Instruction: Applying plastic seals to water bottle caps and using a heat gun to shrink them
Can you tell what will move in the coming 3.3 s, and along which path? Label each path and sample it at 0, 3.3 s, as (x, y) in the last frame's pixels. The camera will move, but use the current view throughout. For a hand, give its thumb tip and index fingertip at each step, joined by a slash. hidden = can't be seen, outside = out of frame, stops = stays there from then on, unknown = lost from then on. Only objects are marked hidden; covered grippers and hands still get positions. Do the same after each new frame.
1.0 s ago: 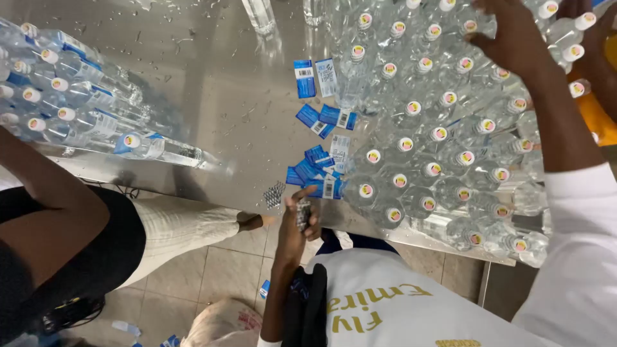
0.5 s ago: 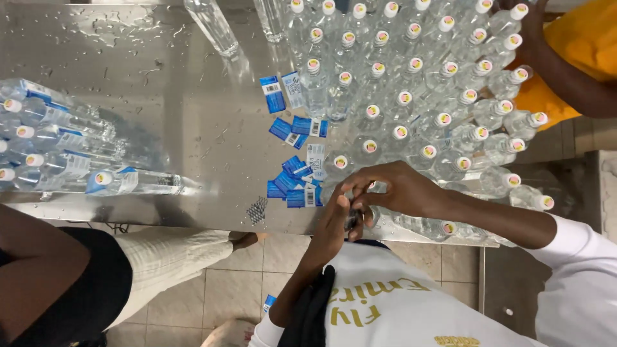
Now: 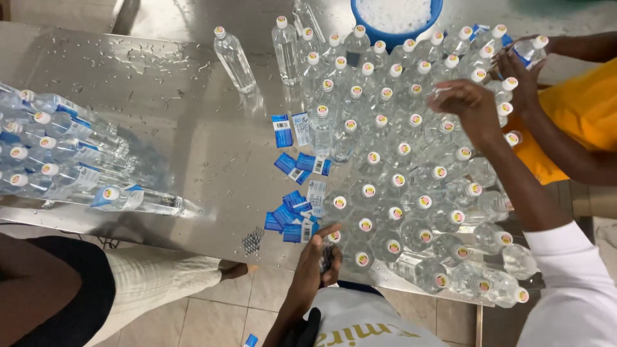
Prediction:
stack of plastic cap seals: (327, 256) (293, 234)
left hand: (317, 237)/(342, 225) (275, 217)/(300, 198)

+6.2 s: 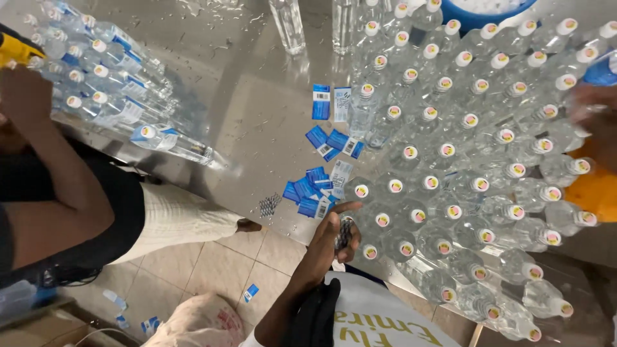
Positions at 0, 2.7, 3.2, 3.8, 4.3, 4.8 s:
stack of plastic cap seals: (343, 234) (297, 209) (295, 211) (276, 216) (271, 216) (251, 219)
left hand: (334, 215)/(362, 205) (295, 188)/(315, 190) (290, 190)/(311, 189) (272, 197)/(293, 197) (263, 197)/(287, 196) (244, 202)/(264, 194)

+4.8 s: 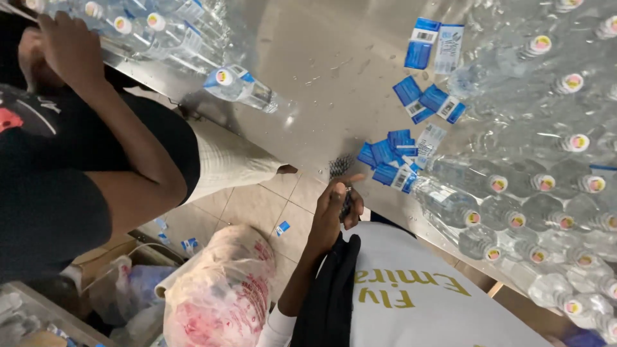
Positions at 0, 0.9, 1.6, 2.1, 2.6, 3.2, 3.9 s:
stack of plastic cap seals: (346, 204) (292, 213) (384, 235) (436, 227) (430, 206) (423, 199) (445, 208)
clear plastic cap seal: hidden hidden (394, 214) (458, 203) outside outside outside
left hand: (341, 185)/(361, 175) (273, 193)/(305, 179) (390, 216)/(416, 211) (450, 213)/(470, 193) (438, 185)/(450, 176) (427, 179)/(441, 175) (451, 186)/(467, 176)

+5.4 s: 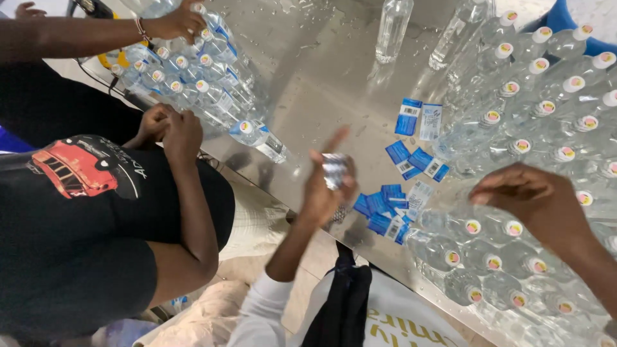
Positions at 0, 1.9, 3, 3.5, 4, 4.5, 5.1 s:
stack of plastic cap seals: (334, 171) (371, 229) (438, 241) (403, 235) (404, 235) (397, 235) (394, 237)
clear plastic cap seal: hidden hidden (527, 157) (602, 88) (615, 89) (602, 104) (605, 103)
left hand: (315, 161)/(345, 133) (356, 211)/(383, 205) (441, 224)/(458, 205) (402, 216)/(410, 203) (403, 216)/(415, 208) (394, 215)/(410, 211) (391, 217)/(408, 212)
right hand: (477, 203)/(480, 193) outside (531, 174)/(527, 158) (607, 89)/(602, 84) outside (607, 109)/(610, 105) (603, 112)/outside

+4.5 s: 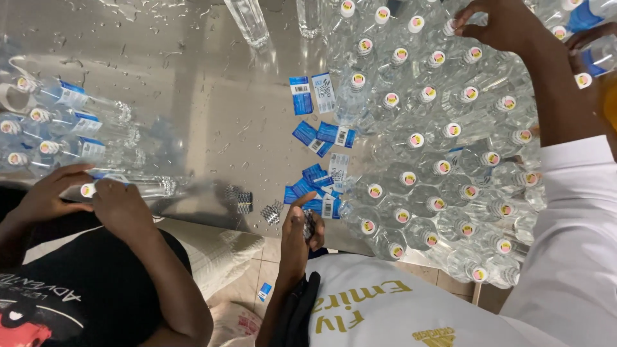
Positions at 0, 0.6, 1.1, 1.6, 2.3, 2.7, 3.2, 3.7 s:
stack of plastic cap seals: (308, 226) (307, 228) (306, 230) (323, 216) (337, 218) (302, 222) (301, 214) (288, 218)
clear plastic cap seal: hidden hidden hidden (320, 198) (340, 187) (413, 3) (417, 21) (419, 21)
left hand: (297, 209)/(316, 195) (295, 212)/(315, 196) (295, 213)/(315, 198) (307, 198)/(329, 178) (332, 202)/(350, 180) (291, 202)/(313, 186) (288, 196)/(311, 186) (272, 204)/(289, 185)
right hand: (456, 32)/(457, 27) (454, 35)/(462, 18) (452, 37)/(449, 17) (334, 212)/(318, 181) (346, 194)/(335, 177) outside (426, 14)/(418, 7) (418, 38)/(416, 19)

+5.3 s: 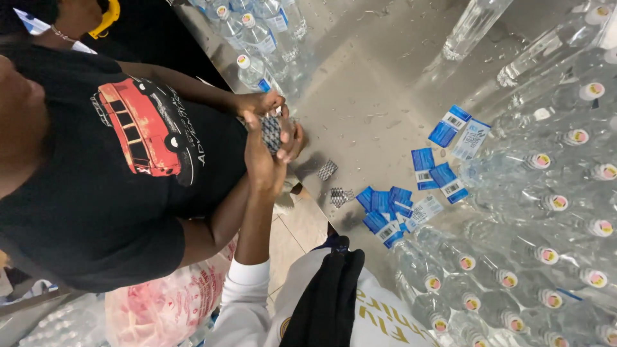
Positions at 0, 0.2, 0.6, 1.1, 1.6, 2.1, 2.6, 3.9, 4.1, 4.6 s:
stack of plastic cap seals: (273, 133) (337, 155) (426, 260) (424, 267) (363, 211) (384, 216) (380, 213) (415, 255) (419, 251) (405, 219)
clear plastic cap seal: hidden hidden (443, 245) (446, 253) outside outside outside hidden hidden hidden
clear plastic cap seal: hidden hidden hidden hidden hidden hidden hidden (426, 240) (431, 234) (542, 116)
left hand: (254, 117)/(283, 118) (322, 133)/(354, 122) (440, 243)/(469, 212) (435, 254)/(467, 230) (362, 190)/(383, 178) (383, 197)/(402, 188) (376, 195)/(398, 188) (428, 237)/(450, 220) (426, 238)/(446, 212) (413, 201)/(426, 178)

